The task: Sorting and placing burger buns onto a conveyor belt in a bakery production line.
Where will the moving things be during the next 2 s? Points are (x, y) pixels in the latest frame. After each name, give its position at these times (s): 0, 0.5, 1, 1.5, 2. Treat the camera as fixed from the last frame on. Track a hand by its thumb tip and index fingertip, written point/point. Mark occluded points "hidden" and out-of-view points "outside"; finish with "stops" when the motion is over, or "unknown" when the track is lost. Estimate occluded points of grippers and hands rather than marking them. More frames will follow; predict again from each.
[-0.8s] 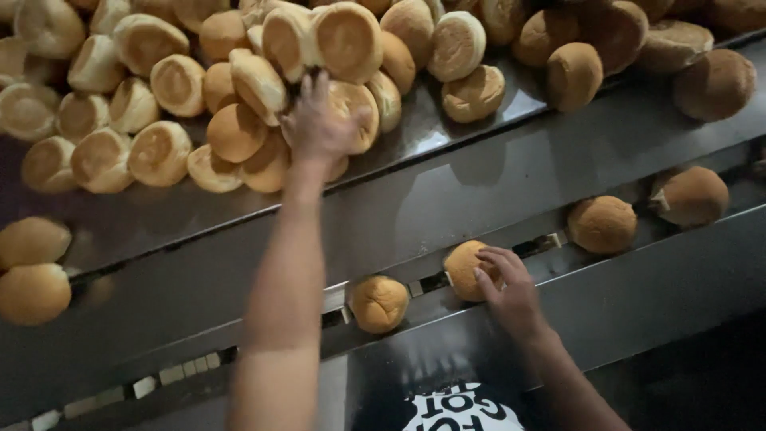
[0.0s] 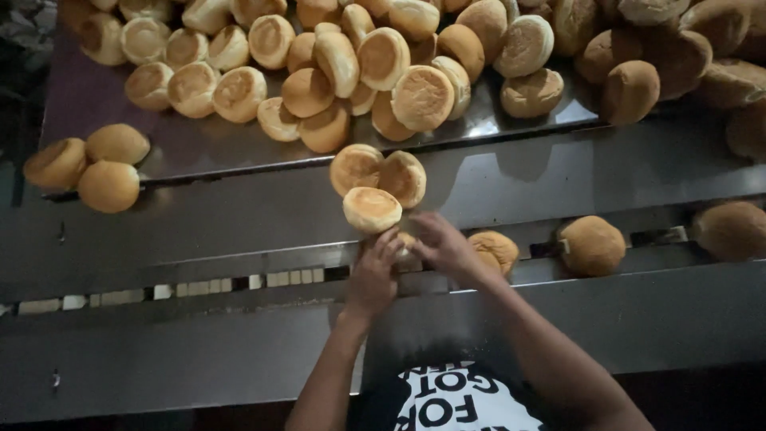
smooth golden bun: (405, 247) (432, 279) (495, 310) stops
pale-edged burger bun: (372, 208) (369, 223) (386, 268) (436, 264) (493, 259)
round burger bun: (357, 169) (357, 169) (357, 169) (358, 217) (307, 272)
dented burger bun: (401, 178) (401, 178) (401, 178) (392, 251) (395, 262)
left hand: (385, 271)/(405, 239) (384, 256)/(370, 215) (377, 273)/(356, 252) (369, 239)/(366, 200) (303, 267)/(280, 261)
right hand: (403, 247)/(407, 217) (448, 277)/(446, 240) (443, 247)/(446, 205) (406, 263)/(397, 231) (420, 257)/(436, 242)

